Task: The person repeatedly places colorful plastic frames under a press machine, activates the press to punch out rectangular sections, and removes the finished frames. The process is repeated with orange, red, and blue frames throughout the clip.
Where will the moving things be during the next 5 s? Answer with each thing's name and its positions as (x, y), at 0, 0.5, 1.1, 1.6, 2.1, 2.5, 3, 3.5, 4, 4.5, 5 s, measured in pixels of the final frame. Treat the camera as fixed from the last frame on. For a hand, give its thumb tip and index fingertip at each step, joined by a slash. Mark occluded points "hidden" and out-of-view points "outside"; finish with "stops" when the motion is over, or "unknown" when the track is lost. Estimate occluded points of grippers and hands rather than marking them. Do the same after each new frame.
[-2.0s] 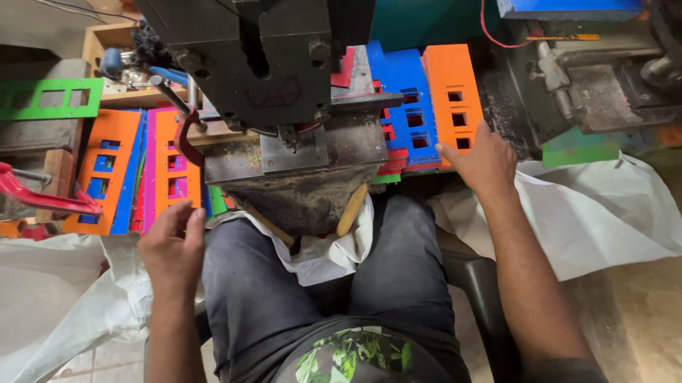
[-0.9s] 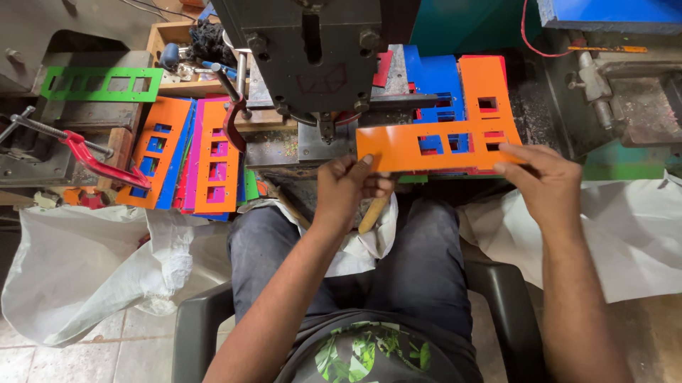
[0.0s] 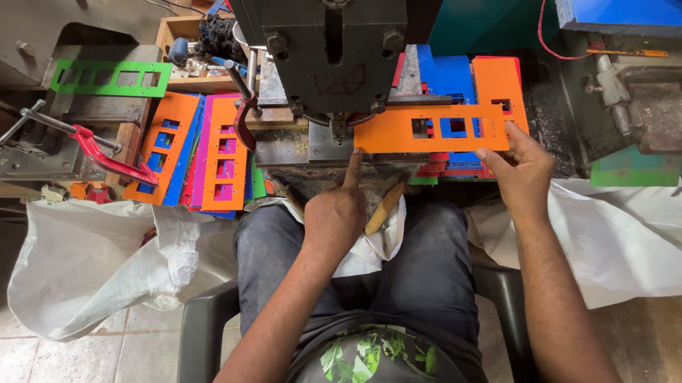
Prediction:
orange plastic frame: (430, 129) (428, 129) (419, 129) (390, 130) (362, 132) stops
left hand: (359, 194)/(352, 150) (357, 193)/(351, 149) (349, 195)/(340, 148) (323, 195)/(312, 149) (297, 196)/(285, 152) stops
right hand: (481, 149)/(505, 117) (481, 151)/(502, 121) (472, 152)/(494, 123) (443, 152)/(464, 122) (412, 152)/(430, 120) (411, 155)/(424, 126) (412, 154)/(423, 127) (412, 154)/(426, 126) stops

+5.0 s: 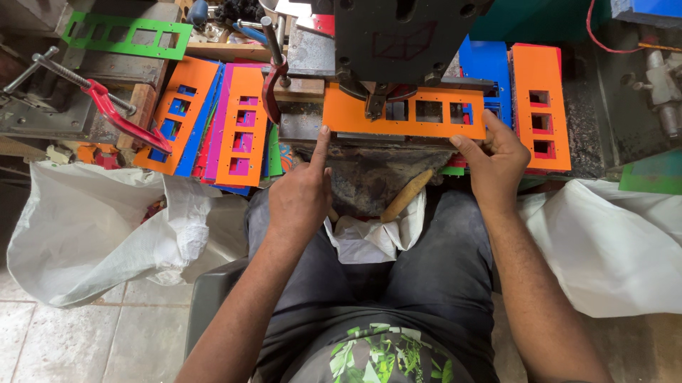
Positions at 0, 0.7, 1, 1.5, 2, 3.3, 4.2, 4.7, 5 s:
orange plastic frame: (404, 112) (405, 116) (406, 113) (407, 108) (412, 101) (202, 129) (184, 98) (184, 105) (184, 105)
orange plastic frame: (539, 106) (539, 106) (539, 106) (539, 106) (539, 106) (539, 106) (536, 99) (564, 110) (498, 179)
left hand: (328, 174)/(321, 126) (327, 174)/(322, 131) (326, 174)/(323, 128) (325, 161)/(314, 126) (327, 108)/(331, 129) (136, 147)/(140, 149) (201, 125)/(197, 121) (345, 176)/(351, 179) (440, 151)/(452, 162)
right hand: (458, 136)/(480, 108) (460, 140)/(481, 112) (463, 137)/(487, 108) (473, 130)/(488, 107) (492, 94)/(494, 84) (223, 174)/(223, 178) (522, 147)/(563, 144) (598, 182)/(613, 145) (574, 239)/(576, 201)

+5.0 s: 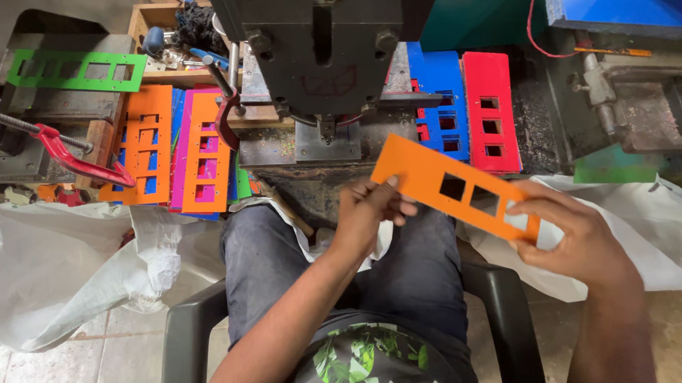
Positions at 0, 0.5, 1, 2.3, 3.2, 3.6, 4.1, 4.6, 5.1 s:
orange plastic frame: (456, 189) (429, 136) (416, 128) (414, 129) (362, 130) stops
left hand: (391, 175)/(405, 183) (370, 151)/(385, 159) (370, 191)/(358, 150) (344, 189)/(344, 152) (292, 190)/(285, 152) stops
right hand: (519, 246)/(516, 212) (490, 160)/(497, 140) (470, 155)/(480, 133) (467, 153)/(486, 123) (408, 151)/(426, 123) stops

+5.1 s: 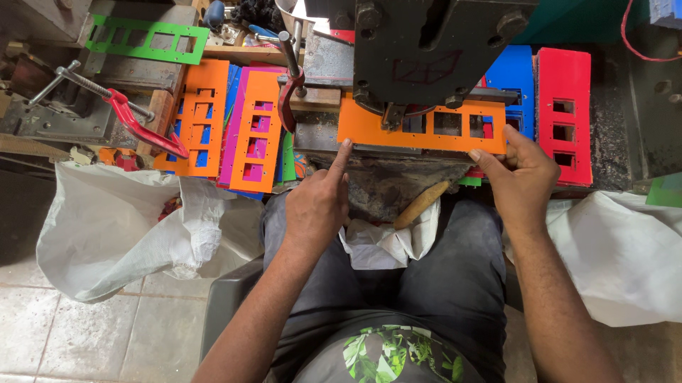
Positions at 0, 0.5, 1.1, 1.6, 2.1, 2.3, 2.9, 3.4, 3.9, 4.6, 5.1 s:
orange plastic frame: (421, 122) (422, 123) (421, 124) (423, 124) (425, 124) (425, 126) (427, 127) (426, 128) (379, 225) (176, 118) (185, 120)
left hand: (345, 180)/(345, 139) (345, 180)/(345, 139) (345, 181)/(345, 140) (347, 182)/(346, 141) (343, 173)/(338, 142) (336, 150)/(330, 144) (340, 133)/(344, 154) (340, 132)/(346, 151) (290, 188)/(294, 201) (160, 184)/(173, 199) (223, 160)/(227, 150)
right hand: (477, 154)/(499, 125) (479, 152)/(501, 123) (477, 152)/(498, 120) (478, 151)/(499, 120) (489, 149)/(507, 124) (500, 138)/(507, 125) (505, 129)/(507, 118) (500, 131)/(503, 119) (470, 246)/(458, 241) (199, 175)/(201, 150) (263, 233)/(250, 208)

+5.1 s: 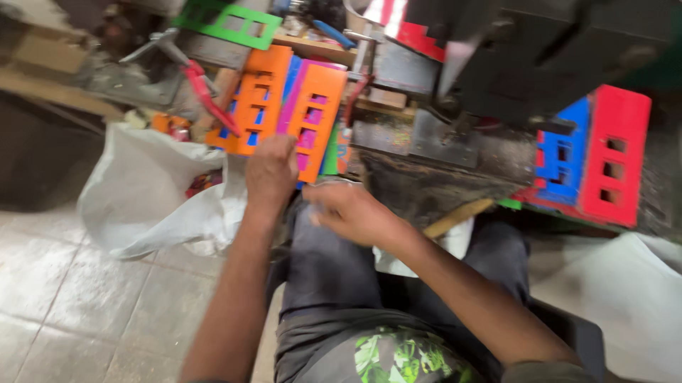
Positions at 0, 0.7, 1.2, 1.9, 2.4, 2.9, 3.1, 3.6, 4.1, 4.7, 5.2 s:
red plastic frame: (615, 154) (617, 153) (621, 153) (597, 282) (555, 181) (533, 154) (531, 154) (511, 150) (473, 141) stops
left hand: (286, 145)/(290, 136) (294, 105)/(296, 99) (405, 166)/(406, 158) (521, 219)/(532, 231) (497, 175)/(503, 185) (471, 194)/(480, 158) (460, 198)/(476, 159) (440, 192)/(451, 152) (400, 181)/(412, 142) (397, 184)/(410, 145) (394, 183)/(410, 146)
right hand: (314, 220)/(306, 194) (599, 197)/(642, 192) (626, 199)/(670, 185) outside (640, 224)/(660, 202) (603, 198)/(624, 178) (602, 196)/(638, 169) (576, 188)/(614, 160) (534, 179)/(568, 153) (528, 180)/(558, 156) (531, 180)/(560, 155)

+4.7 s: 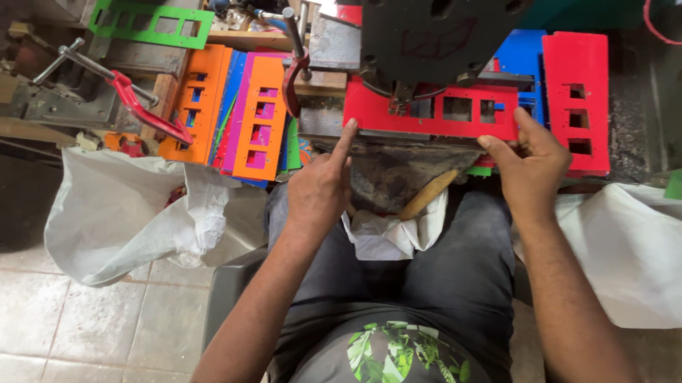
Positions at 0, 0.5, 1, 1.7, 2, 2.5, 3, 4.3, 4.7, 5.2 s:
red plastic frame: (430, 109) (431, 110) (432, 110) (432, 110) (432, 110) (431, 111) (433, 110) (439, 108) (439, 109) (395, 222)
left hand: (348, 164)/(351, 120) (347, 164)/(352, 121) (348, 164)/(353, 122) (347, 164)/(352, 121) (347, 164)/(352, 121) (347, 164)/(352, 121) (349, 163)/(354, 121) (344, 113)/(349, 137) (347, 114)/(352, 136) (299, 196)/(298, 203)
right hand: (486, 139)/(513, 109) (487, 138)/(513, 107) (487, 138)/(513, 107) (487, 138)/(513, 107) (487, 138)/(514, 107) (488, 139)/(513, 109) (488, 138)/(513, 107) (525, 106)/(531, 90) (521, 106)/(528, 90) (478, 240)/(469, 222)

